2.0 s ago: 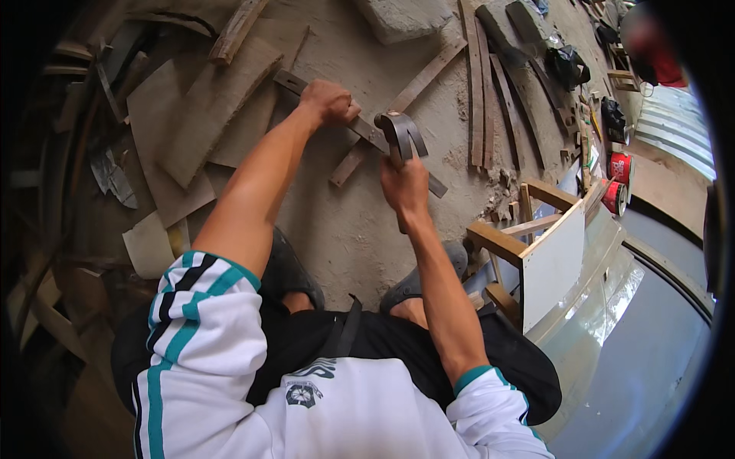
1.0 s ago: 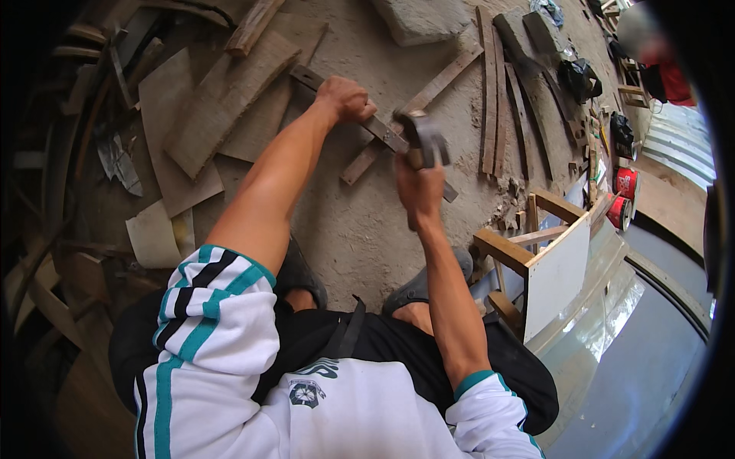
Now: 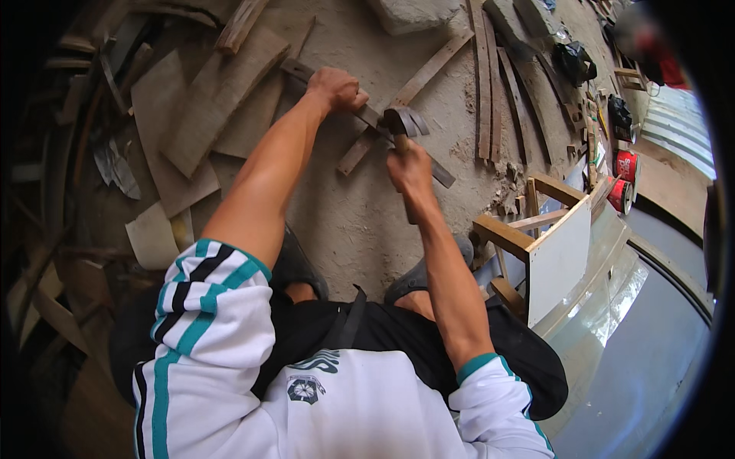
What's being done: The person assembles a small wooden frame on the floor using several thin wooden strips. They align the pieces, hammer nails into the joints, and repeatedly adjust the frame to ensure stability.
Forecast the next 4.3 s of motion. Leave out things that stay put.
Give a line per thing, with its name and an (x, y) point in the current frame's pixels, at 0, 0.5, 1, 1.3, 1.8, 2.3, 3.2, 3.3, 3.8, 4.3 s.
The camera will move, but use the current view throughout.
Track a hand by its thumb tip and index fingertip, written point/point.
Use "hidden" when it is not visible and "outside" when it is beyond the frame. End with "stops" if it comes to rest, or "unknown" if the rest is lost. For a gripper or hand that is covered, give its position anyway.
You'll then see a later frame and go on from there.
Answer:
claw hammer with wooden handle: (404, 140) (425, 134) (393, 144) (406, 146) (406, 138) (398, 147) (476, 143) (489, 148) (490, 148) (501, 165)
cross-shaped frame of two wooden strips: (378, 122) (376, 123) (376, 122) (379, 123) (376, 123) (376, 120) (375, 118) (378, 121) (366, 100) (393, 82)
left hand: (362, 94)/(346, 96) (358, 94)/(342, 96) (360, 93)/(343, 95) (361, 92)/(344, 95) (358, 94)/(341, 97) (360, 93)/(342, 95) (378, 105)/(351, 98) (380, 125)/(350, 107) (375, 115)/(341, 85) (370, 99)/(358, 74)
right hand: (396, 155)/(397, 152) (405, 125)/(406, 122) (384, 149)/(391, 149) (393, 146)/(394, 143) (395, 141)/(398, 137) (387, 152)/(392, 146) (464, 146)/(476, 147) (478, 152)/(490, 149) (475, 147)/(482, 144) outside/(533, 7)

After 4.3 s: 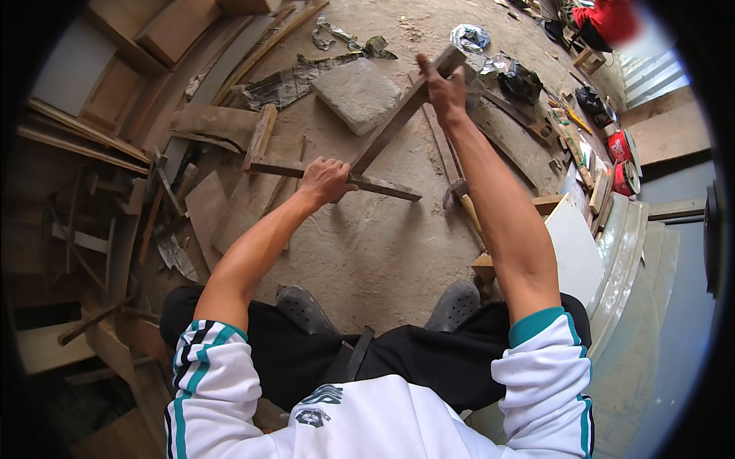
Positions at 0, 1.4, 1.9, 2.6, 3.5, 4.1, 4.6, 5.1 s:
cross-shaped frame of two wooden strips: (361, 172) (353, 189) (351, 189) stops
left hand: (356, 189)/(342, 173) (340, 200)/(336, 188) (340, 197)/(337, 188) (325, 202)/(317, 190) (318, 171)/(287, 191) (313, 165)/(293, 175) (286, 147)/(274, 156) (283, 150)/(268, 159)
right hand: (420, 57)/(435, 63) (439, 96)/(434, 107) (439, 98)/(437, 109) (407, 116)/(428, 125) (410, 124)/(425, 133) stops

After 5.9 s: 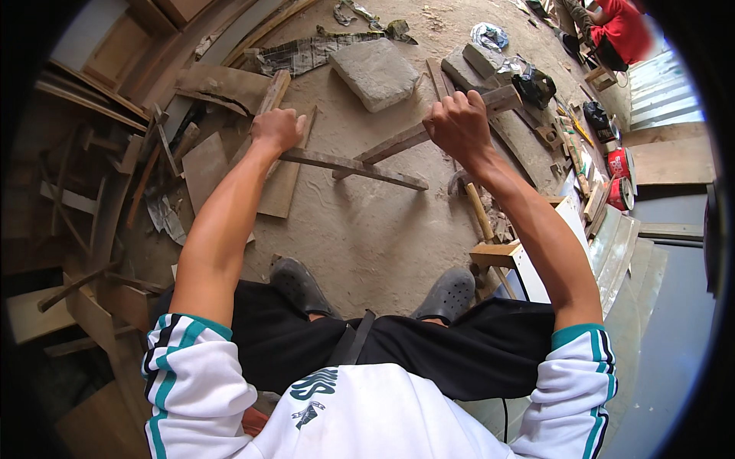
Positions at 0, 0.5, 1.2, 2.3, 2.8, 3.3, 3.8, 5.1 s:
cross-shaped frame of two wooden strips: (359, 166) (358, 166) (361, 136) (398, 148) (406, 136) (406, 139) (397, 133) (387, 138)
left hand: (304, 119)/(289, 124) (305, 110)/(292, 116) (334, 141)/(307, 160) (394, 152)/(389, 171) (408, 117)/(400, 101) (407, 112)/(401, 107) (402, 119)/(388, 126) (393, 145)/(388, 148)
right hand: (434, 109)/(445, 121) (434, 111)/(447, 120) (430, 88)/(438, 74) (401, 141)/(405, 139) (408, 143)/(404, 138) (406, 144)/(402, 141) (395, 140)/(398, 136) (387, 157)/(379, 159)

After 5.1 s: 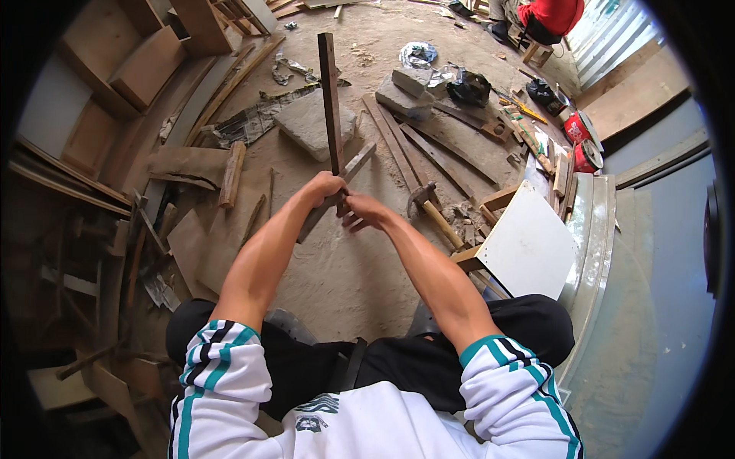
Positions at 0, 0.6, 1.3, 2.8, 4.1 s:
claw hammer with wooden handle: (433, 212) (433, 212) (433, 212) (433, 212) (475, 186)
cross-shaped frame of two wooden strips: (340, 181) (315, 210) (321, 214) (313, 215) (313, 230)
left hand: (347, 186)/(344, 190) (316, 218)/(292, 226) (324, 214)/(311, 208) (307, 230)/(299, 220) (308, 244)/(302, 233)
right hand: (343, 199)/(338, 202) (343, 216)/(354, 195) (343, 227)/(355, 215) (339, 221)/(354, 220) (470, 191)/(480, 192)

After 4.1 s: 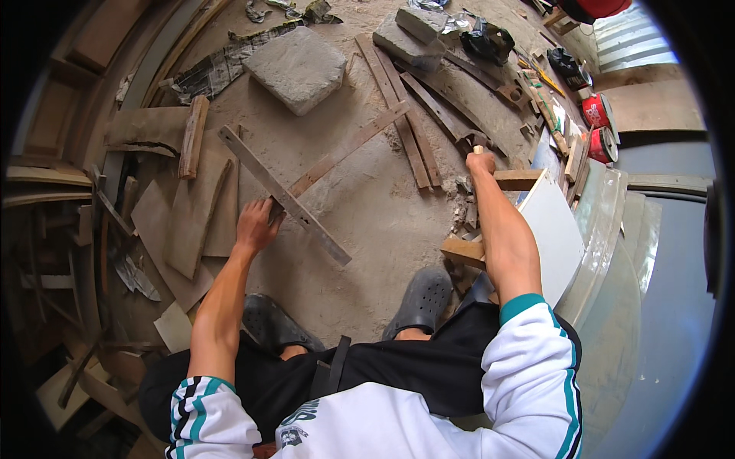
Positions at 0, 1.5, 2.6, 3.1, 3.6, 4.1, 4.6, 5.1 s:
claw hammer with wooden handle: (478, 153) (471, 169) stops
cross-shaped frame of two wooden strips: (286, 199) (297, 188) (330, 178) (336, 183) stops
thin wooden strip: (396, 111) (414, 130) (351, 149) (355, 153) stops
thin reddish wooden strip: (412, 117) (428, 138) (359, 170) (365, 169) (415, 183) (411, 195) stops
left hand: (281, 215)/(273, 202) (290, 208)/(280, 196) (325, 204)/(317, 190) (328, 209)/(319, 197) (324, 210)/(315, 195) (337, 219)/(317, 197) (340, 227)/(316, 199) (324, 214)/(316, 202)
right hand: (471, 156)/(482, 158) (397, 195)/(428, 191) (339, 210)/(360, 205) (348, 211)/(369, 211) (408, 220)/(430, 215) (384, 207)/(381, 186) (382, 209)/(382, 190) (329, 246)/(330, 207)

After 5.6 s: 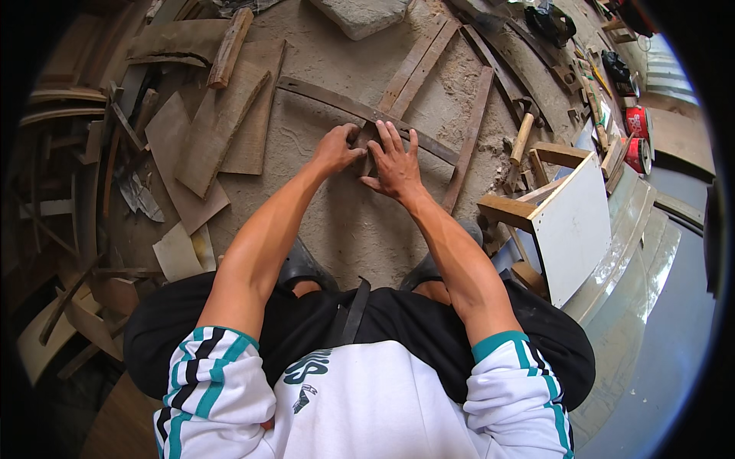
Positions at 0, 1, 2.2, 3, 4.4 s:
right hand: (364, 180)/(372, 144) (364, 178)/(374, 143) (424, 150)/(434, 136) (459, 156)/(483, 154) (404, 143)/(412, 125)

